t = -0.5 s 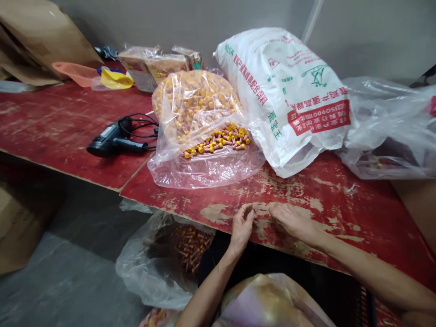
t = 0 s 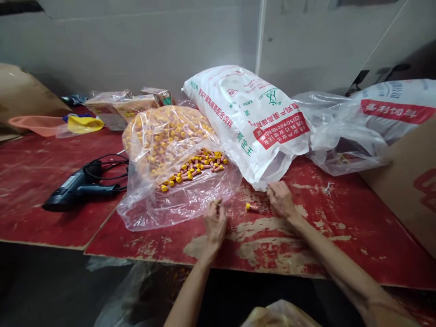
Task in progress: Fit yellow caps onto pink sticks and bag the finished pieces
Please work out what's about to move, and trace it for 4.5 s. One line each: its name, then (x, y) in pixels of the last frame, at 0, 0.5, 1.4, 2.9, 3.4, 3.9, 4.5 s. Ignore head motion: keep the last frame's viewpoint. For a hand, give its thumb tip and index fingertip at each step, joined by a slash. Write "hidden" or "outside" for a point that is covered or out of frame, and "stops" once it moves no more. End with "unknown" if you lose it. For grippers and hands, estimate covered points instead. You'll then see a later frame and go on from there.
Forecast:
yellow-capped pink stick: hidden hidden (250, 221) (252, 186) stops
yellow-capped pink stick: hidden hidden hidden hidden (241, 225) (248, 218) (248, 217)
left hand: (222, 204)/(224, 198) (220, 170)/(224, 168) (245, 222)/(248, 223) (219, 165)/(223, 165) (241, 216)/(241, 216) (248, 217)/(246, 215) (246, 218)/(240, 216)

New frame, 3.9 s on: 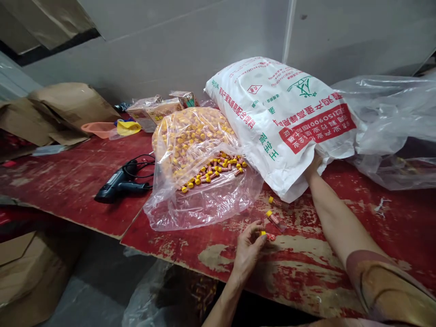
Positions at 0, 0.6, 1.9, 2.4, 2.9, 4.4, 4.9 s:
yellow-capped pink stick: (268, 236) (268, 238) (269, 222) (266, 235) stops
yellow-capped pink stick: hidden hidden hidden (232, 174) (242, 219) (274, 223) (271, 220)
left hand: (268, 236)/(265, 232) (266, 239)/(258, 232) (238, 177)/(241, 173) (233, 177)/(234, 176) (242, 221)/(239, 216) (235, 172)/(233, 169) (230, 176)/(230, 172)
right hand: (304, 154)/(308, 155) (317, 216)/(307, 215) (279, 231)/(272, 221) unknown

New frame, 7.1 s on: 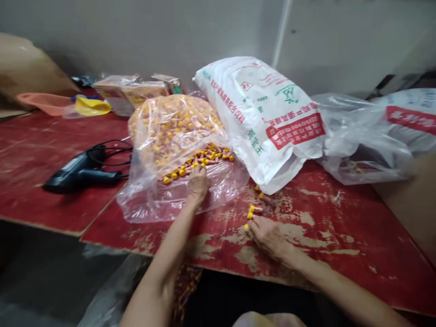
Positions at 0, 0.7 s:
left hand: (204, 175)/(208, 171) (210, 183)/(207, 177)
right hand: (250, 229)/(250, 230) (276, 157)/(275, 155)

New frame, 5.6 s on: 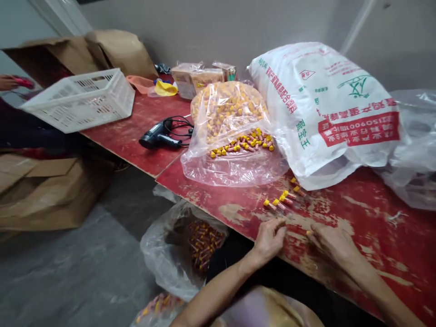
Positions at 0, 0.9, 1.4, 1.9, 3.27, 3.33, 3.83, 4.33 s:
yellow-capped pink stick: hidden hidden (240, 181) (253, 196) (279, 224) (281, 226) (283, 232) (292, 211)
clear plastic tube: hidden hidden hidden (317, 192) (302, 227) (299, 229) (290, 235) hidden
left hand: (282, 227)/(291, 224) (229, 144)/(228, 148) (244, 183)/(239, 182) (251, 198)/(246, 194) (277, 228)/(271, 221) (279, 229)/(273, 224) (285, 235)/(290, 230) (236, 185)/(235, 179)
right hand: (310, 231)/(311, 236) (330, 168)/(326, 166) (339, 146)/(334, 151) (320, 190)/(316, 188) (299, 230)/(302, 220) (296, 232)/(297, 226) (284, 232)/(279, 230) (282, 219)/(275, 220)

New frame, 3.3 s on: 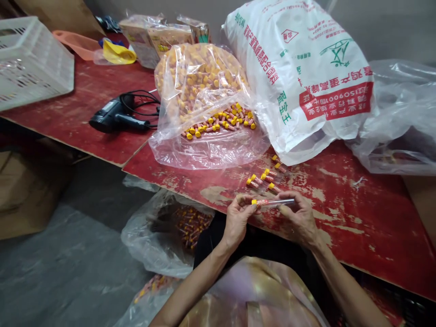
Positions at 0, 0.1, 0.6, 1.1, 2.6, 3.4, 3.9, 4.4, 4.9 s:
yellow-capped pink stick: (260, 202) (261, 203) (264, 208) (272, 188) (282, 183) stops
yellow-capped pink stick: hidden hidden hidden hidden hidden hidden hidden (202, 145) (217, 171)
clear plastic tube: (281, 202) (278, 204) (270, 210) hidden hidden hidden hidden hidden hidden
left hand: (257, 205)/(252, 200) (259, 206)/(254, 202) (265, 211)/(270, 206) (216, 167)/(214, 161) (262, 185)/(258, 181) (235, 169)/(242, 166) (198, 131)/(195, 131) (203, 142)/(199, 141) (219, 174)/(214, 171)
right hand: (278, 205)/(281, 196) (275, 206)/(276, 201) (264, 208)/(260, 207) (263, 196)/(257, 198) (279, 193)/(275, 183) (288, 192)/(292, 197) (291, 179)/(286, 175) unknown

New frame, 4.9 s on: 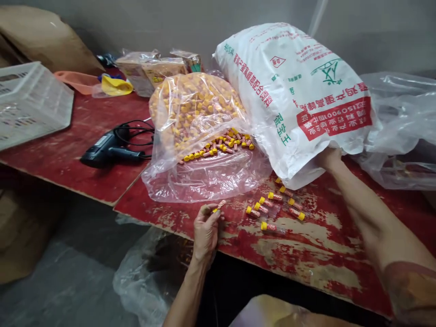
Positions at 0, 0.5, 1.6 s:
yellow-capped pink stick: (219, 207) (248, 218) hidden
left hand: (221, 211)/(215, 206) (250, 223)/(241, 214) (278, 244)/(288, 242)
right hand: (317, 157)/(318, 155) (314, 196)/(307, 188) (300, 235)/(303, 242)

